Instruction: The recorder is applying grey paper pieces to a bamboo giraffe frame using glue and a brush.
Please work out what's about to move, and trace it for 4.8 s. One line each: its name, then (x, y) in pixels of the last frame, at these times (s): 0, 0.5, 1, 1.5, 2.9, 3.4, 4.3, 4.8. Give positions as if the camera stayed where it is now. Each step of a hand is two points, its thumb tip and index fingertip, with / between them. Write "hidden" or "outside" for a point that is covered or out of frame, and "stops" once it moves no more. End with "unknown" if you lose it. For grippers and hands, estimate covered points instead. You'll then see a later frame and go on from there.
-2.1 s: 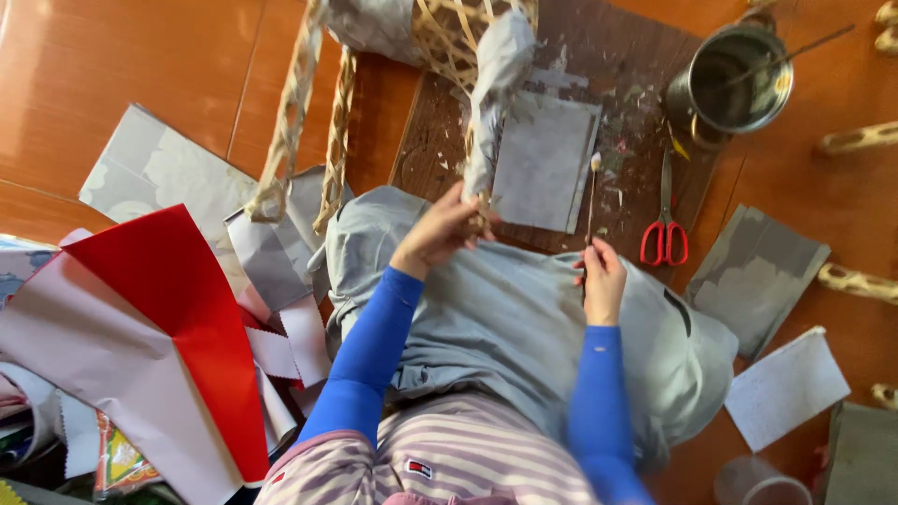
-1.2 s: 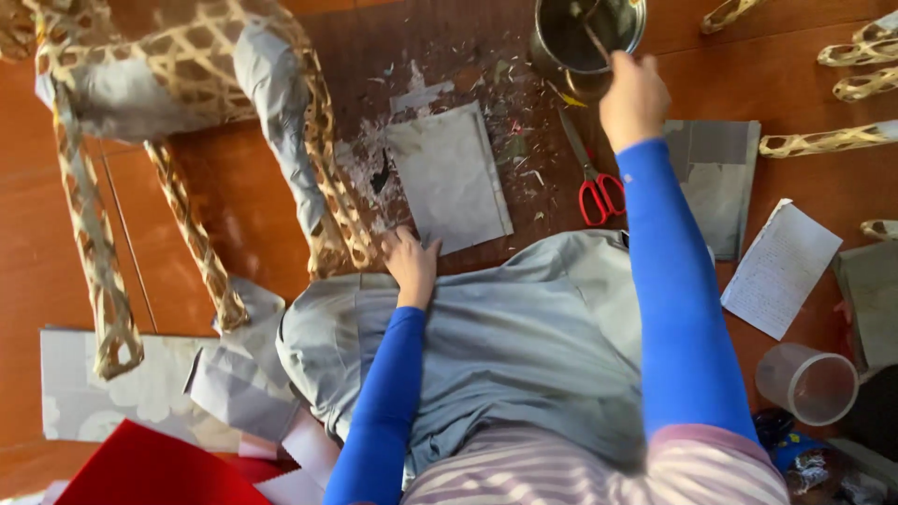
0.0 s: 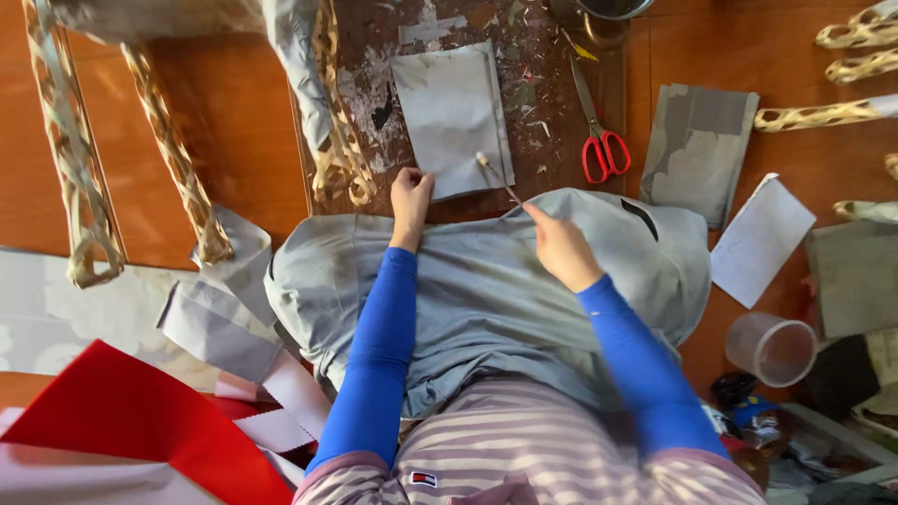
thin glue brush: (500, 180) (412, 141) (506, 192) (478, 134) (469, 201) (563, 13) (574, 7) (574, 7)
grey paper sheet: (449, 122) (440, 126) (445, 126) (441, 122) (442, 112) (445, 114) (523, 38) (539, 153)
left hand: (428, 173)/(423, 177) (418, 178)/(428, 176) (418, 175)/(424, 171) (416, 172)/(425, 168) (418, 171)/(425, 168) (419, 170)/(428, 167) (431, 177)/(438, 174) (63, 302)/(41, 298)
right hand: (540, 218)/(530, 195) (454, 193)/(437, 164) (530, 248)/(520, 226) (501, 194)/(493, 169) (517, 237)/(506, 224) (575, 54)/(572, 43) (570, 66)/(570, 71) (579, 214)/(578, 217)

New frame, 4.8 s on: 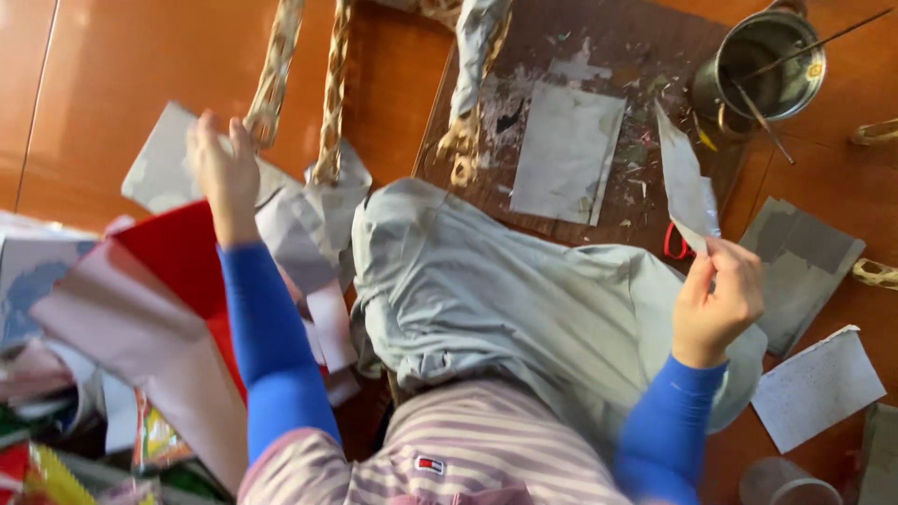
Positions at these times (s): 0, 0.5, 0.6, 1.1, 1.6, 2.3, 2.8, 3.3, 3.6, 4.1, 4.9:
woven bamboo giraffe frame: (393, 11) (534, 18) outside outside outside outside outside outside outside outside outside
grey paper sheet: (685, 180) (625, 244) (626, 265) (551, 169) (515, 87) (494, 81) (487, 63) (493, 72) (495, 88) (494, 65) (480, 36)
left hand: (233, 118)/(219, 107) (472, 43)/(478, 49) (519, 89)/(522, 95) (440, 94)/(473, 114) outside outside outside outside (458, 6)/outside (450, 11)/(434, 0) (482, 23)/(464, 5)
right hand: (702, 246)/(700, 248) (647, 307)/(638, 293) (646, 329)/(630, 310) (466, 43)/(471, 42) outside (449, 42)/outside (449, 35)/outside (514, 133)/(528, 108) (534, 71)/(466, 71) (464, 61)/(460, 55) (483, 98)/(496, 74)

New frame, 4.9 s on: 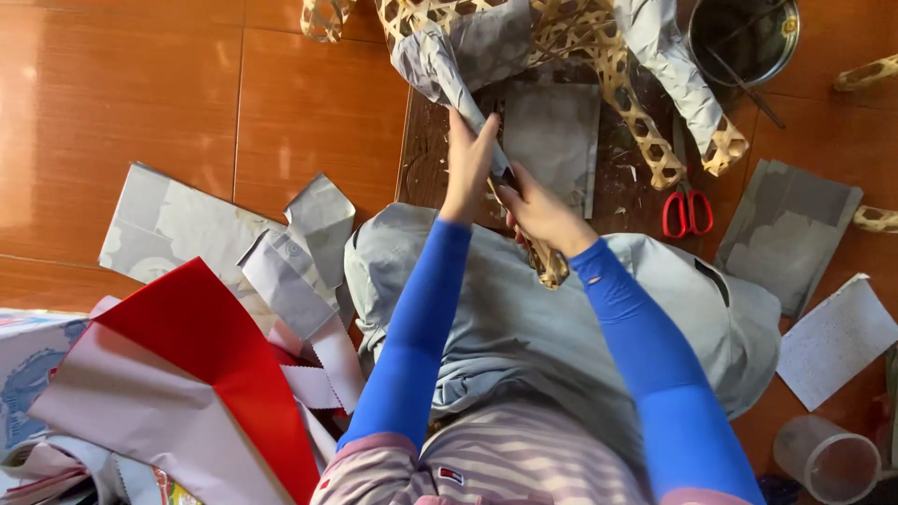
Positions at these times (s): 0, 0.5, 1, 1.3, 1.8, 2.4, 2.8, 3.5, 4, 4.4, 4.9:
woven bamboo giraffe frame: (526, 25) (528, 43) (546, 51) (505, 104) (422, 31) outside outside stops
thin glue brush: (744, 87) (744, 87) (744, 87) (744, 87) (744, 87) (744, 87) (744, 87) (835, 54) (740, 144) (608, 215) (530, 171)
grey paper sheet: (470, 112) (472, 124) (436, 70) (572, 91) hidden hidden hidden (440, 108) stops
grey paper sheet: (550, 140) (550, 140) (550, 140) (550, 140) (550, 140) (550, 140) (550, 140) (573, 139) (550, 153) (543, 162) (537, 159)
left hand: (486, 116)/(462, 97) (439, 99)/(485, 117) (486, 229)/(477, 204) (432, 229)/(413, 176) (501, 142)/(497, 108) (426, 114)/(471, 109) (519, 200)/(499, 176) (505, 204)/(494, 200) (504, 207)/(501, 196) (504, 211)/(502, 200) (497, 206)/(505, 205)
right hand: (500, 191)/(505, 162) (524, 211)/(521, 187) (507, 245)/(481, 175) (589, 244)/(580, 189) (477, 244)/(480, 208) (529, 167)/(551, 135) (535, 154)/(558, 119) (756, 115)/(759, 94) (666, 200)/(654, 191) (595, 285)/(596, 250) (532, 239)/(529, 209)

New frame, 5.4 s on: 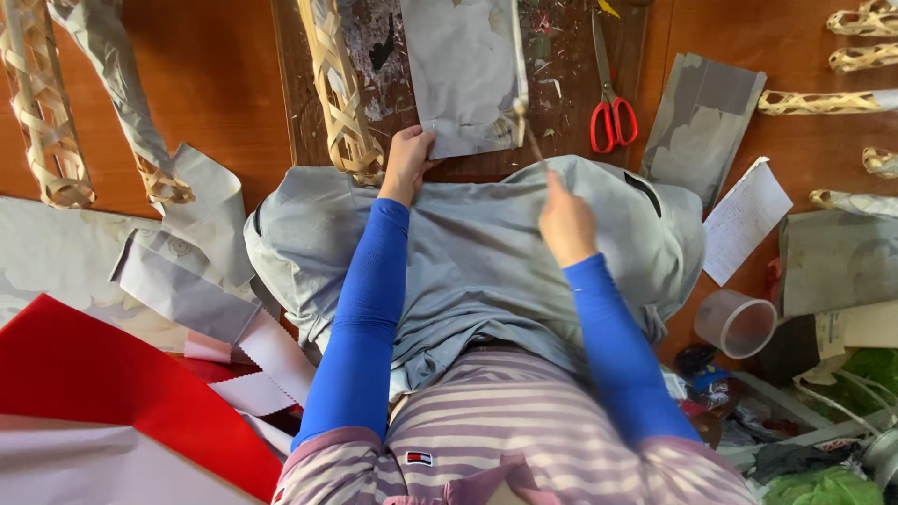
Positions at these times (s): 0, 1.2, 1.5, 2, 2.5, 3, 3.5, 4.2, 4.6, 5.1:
woven bamboo giraffe frame: (63, 35) (63, 35) (63, 35) (63, 35) (63, 35) outside outside outside outside outside
thin glue brush: (533, 140) (516, 54) (554, 17) outside stops
grey paper sheet: (463, 73) (443, 74) (450, 72) (454, 70) (466, 31) (567, 51) (436, 169) (371, 11) (366, 15) (348, 22)
left hand: (434, 134)/(441, 131) (423, 131)/(431, 131) (425, 128)/(434, 129) (435, 126)/(437, 136) (387, 92)/(402, 96) (333, 40)/(332, 19) (319, 56)/(355, 31) (266, 8)/(281, 6) (277, 19)/(286, 18) (281, 29)/(287, 26)
right hand: (546, 206)/(543, 182) (520, 101)/(516, 86) (563, 179)/(555, 168) (567, 37)/(573, 13) (521, 52)/(510, 32) (547, 124)/(550, 113) (318, 42)/(351, 45) outside outside outside

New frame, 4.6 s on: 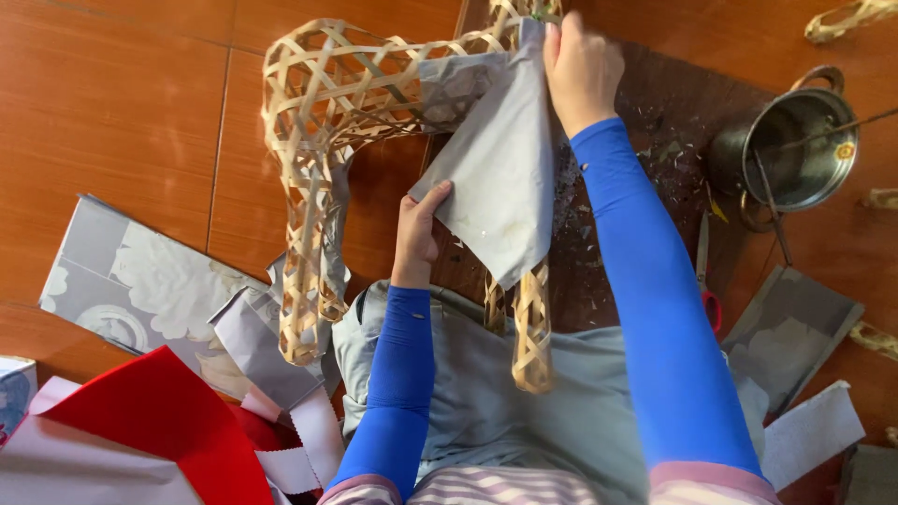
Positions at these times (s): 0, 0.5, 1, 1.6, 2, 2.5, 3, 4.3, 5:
woven bamboo giraffe frame: (407, 87) (404, 86) (401, 90) (412, 75) (403, 90) (404, 115) (397, 129) (576, 148) (577, 23)
grey paper sheet: (495, 168) (488, 173) (490, 209) (525, 161) (527, 162) (514, 140) (517, 168) hidden hidden
left hand: (445, 184)/(449, 181) (442, 188)/(446, 184) (531, 117)/(524, 80) (540, 101)/(521, 36) (529, 100)/(509, 49) (492, 196)/(503, 189) (522, 126)/(509, 110) (506, 171)/(509, 171) (477, 265)/(485, 270)
right hand: (547, 26)/(567, 33) (506, 107)/(537, 48) (492, 112)/(546, 59) (566, 235)/(492, 214) (534, 178)/(505, 179) (483, 191)/(513, 147) (524, 239)/(499, 240) (629, 291)/(618, 282) (696, 274)/(714, 278)

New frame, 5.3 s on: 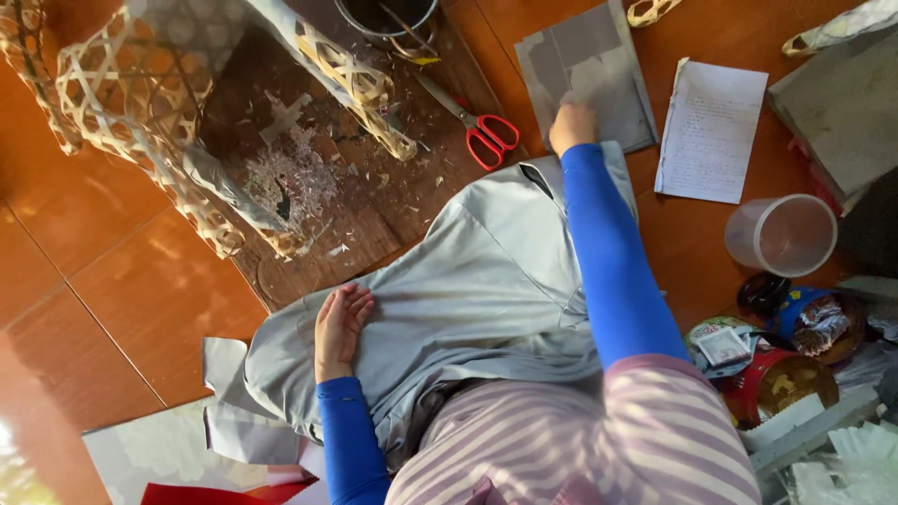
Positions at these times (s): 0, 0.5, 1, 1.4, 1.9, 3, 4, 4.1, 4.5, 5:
thin glue brush: (408, 29) (408, 29) (408, 29) (408, 29) (423, 90) (356, 257) (445, 230) (424, 247) (345, 167) hidden
two-tone grey paper sheet: (584, 79) (582, 78) (405, 200) (336, 252) (309, 255) (328, 226) (340, 216) (338, 214) (325, 216) (343, 210)
left hand: (338, 291)/(354, 286) (339, 287)/(356, 283) (394, 276)/(389, 242) (386, 256)/(379, 236) (366, 247)/(368, 236) (368, 246)/(372, 240) (372, 246)/(381, 234) stops
right hand: (553, 122)/(564, 114) (564, 119)/(577, 118) (403, 207)/(415, 203) (394, 115)/(401, 107) (439, 118)/(429, 99) (425, 264)/(395, 251) (499, 253)/(485, 239) (489, 256)/(473, 242) (395, 195)/(380, 182) (461, 260)/(449, 252)

